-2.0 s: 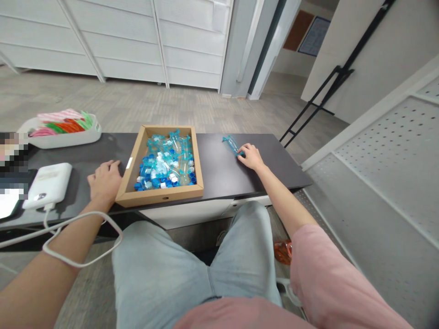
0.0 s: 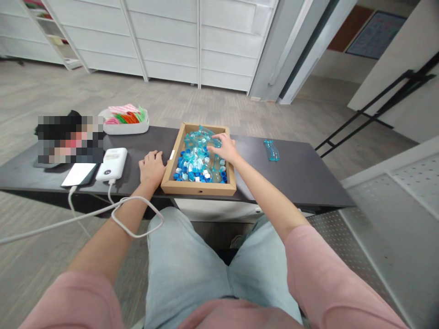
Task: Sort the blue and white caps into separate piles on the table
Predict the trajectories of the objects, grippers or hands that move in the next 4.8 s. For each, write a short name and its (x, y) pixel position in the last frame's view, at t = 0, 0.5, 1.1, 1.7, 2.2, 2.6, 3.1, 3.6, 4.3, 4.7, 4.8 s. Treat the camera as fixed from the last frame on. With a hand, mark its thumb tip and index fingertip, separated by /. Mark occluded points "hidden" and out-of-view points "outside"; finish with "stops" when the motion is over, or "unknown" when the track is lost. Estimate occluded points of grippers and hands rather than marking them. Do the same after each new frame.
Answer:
clear blue straight track piece: (211, 143) (254, 149) (288, 173) (297, 158) (269, 151) (270, 153) (271, 153) (272, 154) (270, 151) stops
right hand: (207, 147)/(209, 139) (259, 156)/(257, 154) (290, 176)/(288, 171) (286, 161)/(289, 160) (272, 154)/(267, 151) (265, 160)/(267, 153) (263, 161)/(267, 156) (262, 162)/(266, 158) (262, 160)/(266, 151) (264, 159)/(266, 150) (266, 158)/(266, 150)

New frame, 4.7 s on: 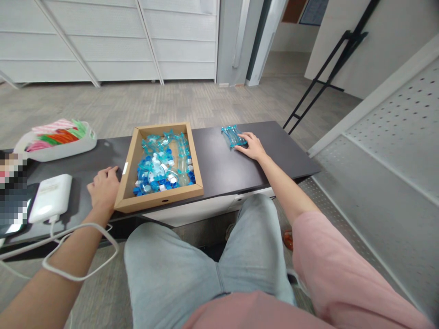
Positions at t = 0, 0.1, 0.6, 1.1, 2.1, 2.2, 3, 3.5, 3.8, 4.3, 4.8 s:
clear blue straight track piece: hidden (182, 154) (182, 154) (182, 154) (230, 125) (248, 123) (277, 127) (273, 125) (277, 127) stops
clear blue straight track piece: hidden hidden hidden hidden (181, 160) (181, 160) (181, 160) (181, 160) (181, 160) (181, 160) (180, 139)
right hand: (234, 147)/(236, 137) (236, 145)/(235, 137) (240, 143)/(240, 133) (177, 152)/(184, 149) (231, 133)/(232, 131) (252, 131)/(252, 129) (278, 132)/(276, 132) (265, 122)/(264, 124) (202, 134)/(203, 135) (181, 176)/(179, 169) (183, 149)/(183, 142)

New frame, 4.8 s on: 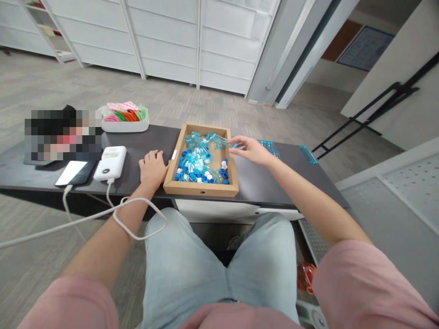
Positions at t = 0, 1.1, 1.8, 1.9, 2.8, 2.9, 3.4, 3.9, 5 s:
clear blue straight track piece: (225, 142) (299, 153) stops
clear blue straight track piece: hidden hidden hidden hidden (203, 140) (205, 136) (280, 136) (292, 151) (296, 151)
right hand: (227, 151)/(226, 145) (298, 159)/(293, 157) (300, 158)/(296, 155) (297, 155)/(293, 152) (207, 142)/(204, 146) (212, 138)/(208, 142) (283, 144)/(278, 139) (290, 158)/(289, 156) (252, 145)/(250, 144)

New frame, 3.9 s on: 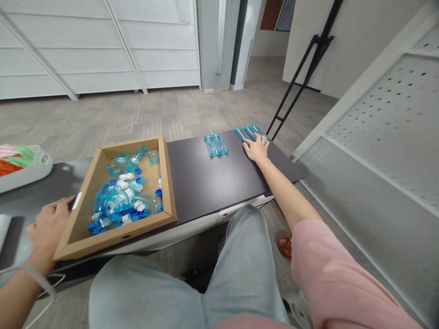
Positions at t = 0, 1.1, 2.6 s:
right hand: (243, 143)/(243, 141) (190, 147)/(192, 145) (238, 142)/(237, 140)

